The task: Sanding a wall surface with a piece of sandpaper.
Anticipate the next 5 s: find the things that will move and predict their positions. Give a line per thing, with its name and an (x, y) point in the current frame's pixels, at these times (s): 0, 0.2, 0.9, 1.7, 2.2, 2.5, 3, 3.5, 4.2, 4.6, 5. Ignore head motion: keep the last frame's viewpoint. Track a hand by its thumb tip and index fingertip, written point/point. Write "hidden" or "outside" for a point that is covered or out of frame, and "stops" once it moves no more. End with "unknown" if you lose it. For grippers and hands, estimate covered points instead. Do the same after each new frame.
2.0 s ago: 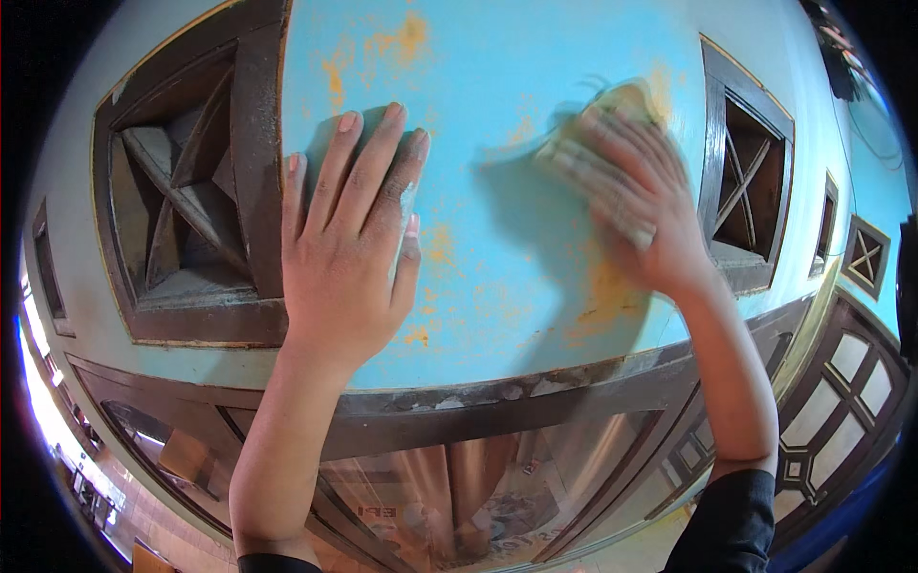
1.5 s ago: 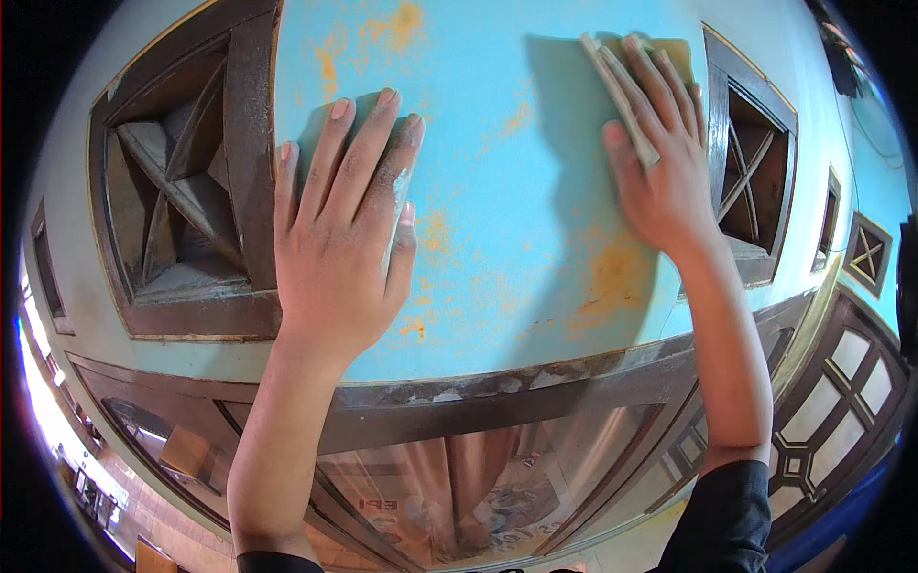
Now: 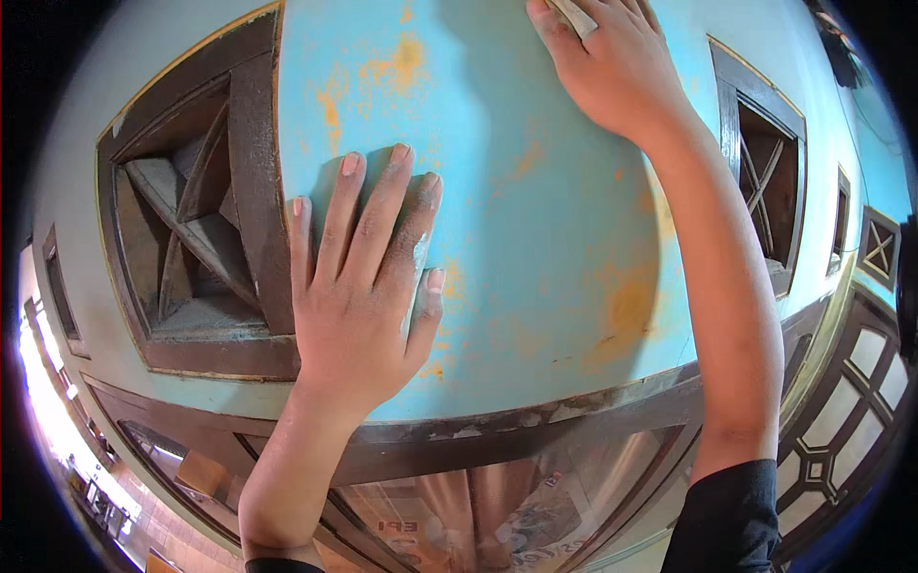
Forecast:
folded green sandpaper sheet: (577, 14) (503, 73) (557, 109) (524, 360) (506, 418) (407, 263) (444, 158) (414, 67) outside (436, 7) (560, 100)
left hand: (413, 277)/(418, 196) (411, 278)/(415, 197) (425, 273)/(414, 169) (474, 412)/(466, 416) (531, 458)/(548, 428) (452, 305)/(477, 240) (476, 223)/(500, 138) (455, 129)/(477, 54) (478, 27)/outside (484, 11)/outside (571, 157)/(606, 102)
right hand: (517, 18)/outside (481, 99)/(434, 26) (533, 165)/(503, 83) (532, 404)/(570, 369) (547, 459)/(563, 392) (622, 371)/(640, 318) (586, 301)/(594, 243) (584, 311)/(590, 254) (579, 316)/(585, 261) unknown

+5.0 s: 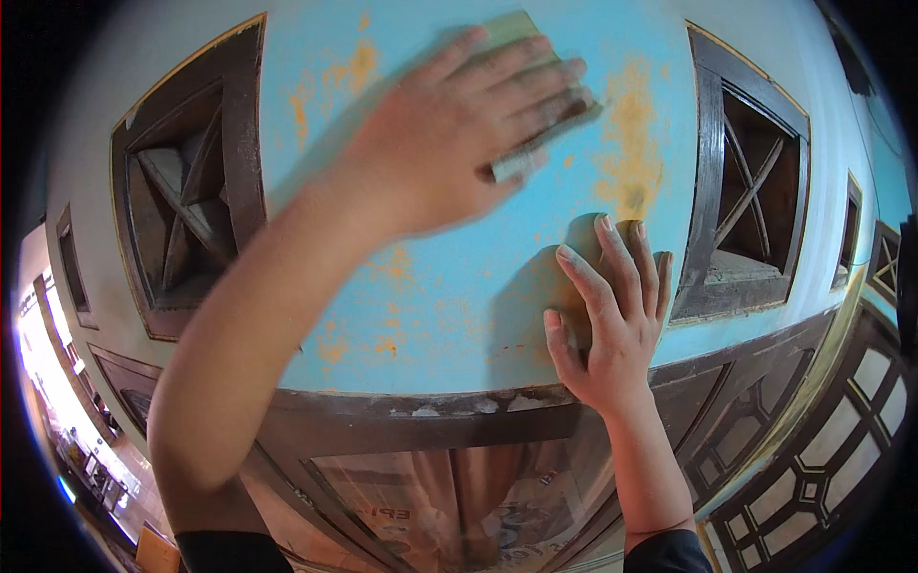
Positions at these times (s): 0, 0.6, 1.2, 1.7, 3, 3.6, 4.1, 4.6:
folded green sandpaper sheet: (524, 89) (435, 32) (390, 77) (490, 337) (311, 312) (321, 354) (282, 120) (356, 402)
left hand: (535, 146)/(573, 89) (466, 28)/outside (423, 133)/(446, 56) (477, 363)/(521, 331) (333, 341)/(325, 279) (351, 377)/(343, 323) (311, 150)/(302, 77) (378, 425)/(378, 378)
right hand: (559, 309)/(562, 253) (556, 311)/(558, 256) (556, 313)/(557, 259) (592, 305)/(601, 261) (571, 320)/(577, 276) (574, 324)/(581, 279) stops

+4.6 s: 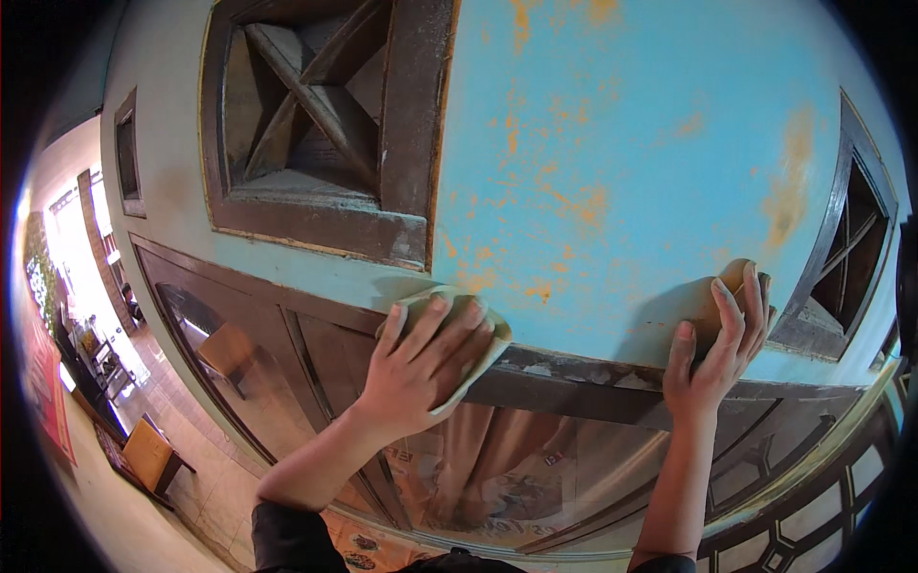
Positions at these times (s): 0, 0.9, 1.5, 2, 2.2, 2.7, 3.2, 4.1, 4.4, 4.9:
folded green sandpaper sheet: (452, 341) (418, 319) (448, 340) (416, 330) (399, 326) (389, 324) (416, 328) (394, 317) (408, 321) (385, 316)
left hand: (467, 370)/(484, 321) (461, 359)/(451, 304) (463, 375)/(467, 323) (451, 370)/(440, 314) (442, 364)/(431, 310) (436, 363)/(418, 307) (441, 359)/(429, 304) (443, 355)/(425, 301) (448, 358)/(433, 301) (436, 353)/(415, 299)

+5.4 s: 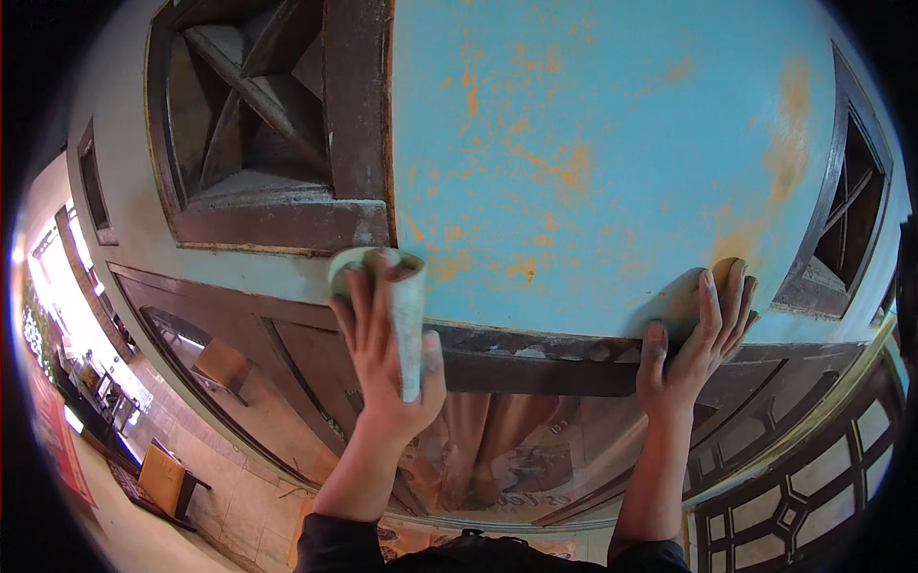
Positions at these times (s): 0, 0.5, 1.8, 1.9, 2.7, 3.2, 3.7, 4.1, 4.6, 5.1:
folded green sandpaper sheet: (387, 304) (489, 328) (533, 345) (478, 313) (583, 400) (571, 388) (558, 432) (556, 436) (618, 377) (671, 307)
left hand: (441, 343)/(419, 281) (505, 365)/(508, 304) (530, 375)/(540, 311) (515, 360)/(514, 291) (551, 432)/(566, 426) (537, 441)/(549, 419) (534, 465)/(530, 444) (536, 459)/(539, 450) (541, 394)/(563, 353) (527, 278)/(581, 217)
right hand: (657, 320)/(707, 270) (656, 321)/(702, 273) (643, 329)/(685, 281) (642, 331)/(684, 284) (640, 331)/(680, 283) (590, 475)/(606, 436) (577, 469)/(599, 386) (565, 479)/(548, 437) (607, 417)/(611, 388) (621, 340)/(629, 297)

